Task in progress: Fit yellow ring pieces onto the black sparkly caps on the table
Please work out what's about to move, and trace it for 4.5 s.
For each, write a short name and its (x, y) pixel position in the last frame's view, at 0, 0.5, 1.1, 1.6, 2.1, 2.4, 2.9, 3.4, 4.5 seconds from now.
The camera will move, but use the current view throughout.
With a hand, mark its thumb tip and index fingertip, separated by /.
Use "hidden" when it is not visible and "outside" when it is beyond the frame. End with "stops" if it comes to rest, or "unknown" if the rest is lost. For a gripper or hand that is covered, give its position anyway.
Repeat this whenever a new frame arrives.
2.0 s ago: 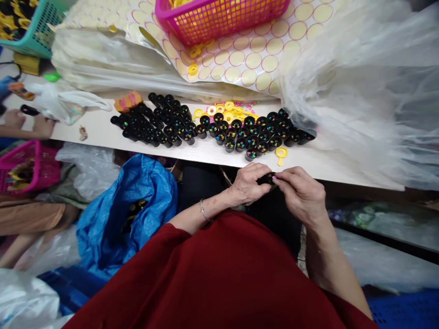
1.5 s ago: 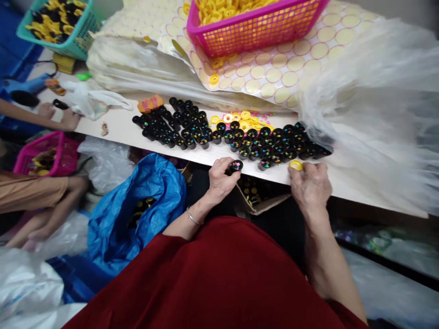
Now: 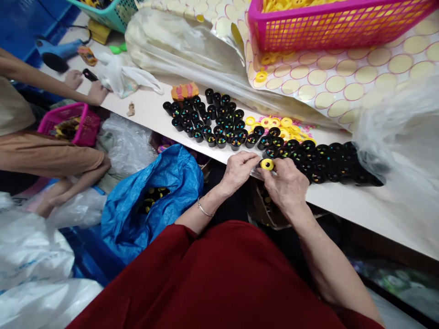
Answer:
black sparkly cap: (264, 164) (263, 163) (261, 162) (255, 170) (253, 170) (254, 168) (257, 181) (261, 199) hidden
yellow ring piece with tab: (267, 164) (266, 163) (264, 165) (256, 167) (255, 166) (256, 165) (256, 169) (274, 200) (281, 230)
left hand: (259, 157)/(261, 160) (265, 156)/(265, 165) (262, 156)/(262, 165) (258, 156)/(258, 162) (258, 155)/(257, 160) (261, 153)/(256, 162) (262, 158)/(258, 163) (284, 216)/(280, 197) (282, 232)/(280, 222)
right hand: (263, 165)/(269, 165) (263, 165)/(268, 164) (261, 169)/(266, 165) (260, 159)/(253, 159) (259, 159)/(257, 160) (259, 154)/(255, 160) (256, 157)/(257, 163) (293, 217)/(285, 195) (271, 240)/(270, 212)

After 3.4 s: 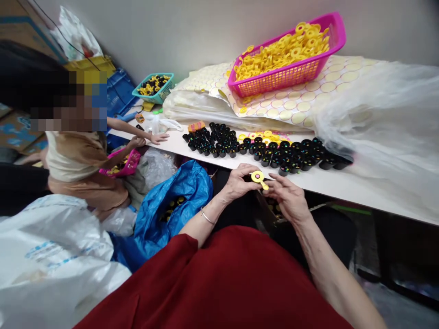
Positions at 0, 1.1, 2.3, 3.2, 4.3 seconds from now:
yellow ring piece with tab: (258, 177) (269, 201) hidden hidden hidden
left hand: (266, 186)/(262, 175) (271, 204)/(273, 201) (248, 132)/(251, 132) (257, 130)/(256, 131) (263, 165)/(261, 161)
right hand: (271, 184)/(267, 175) (260, 206)/(260, 191) (277, 196)/(271, 187) (295, 129)/(291, 133) (307, 179)/(305, 180)

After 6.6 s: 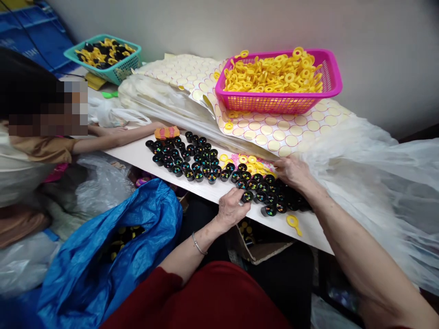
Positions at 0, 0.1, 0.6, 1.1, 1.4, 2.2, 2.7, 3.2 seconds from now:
black sparkly cap: (248, 196) (247, 197) (247, 197) (247, 196) (246, 196) (253, 221) (256, 247) (249, 246)
left hand: (245, 199)/(246, 196) (246, 199)/(247, 196) (246, 200)/(246, 197) (247, 200)/(246, 195) (248, 201)/(247, 195) (257, 229)/(256, 219) (259, 249)/(260, 237) (250, 247)/(250, 230)

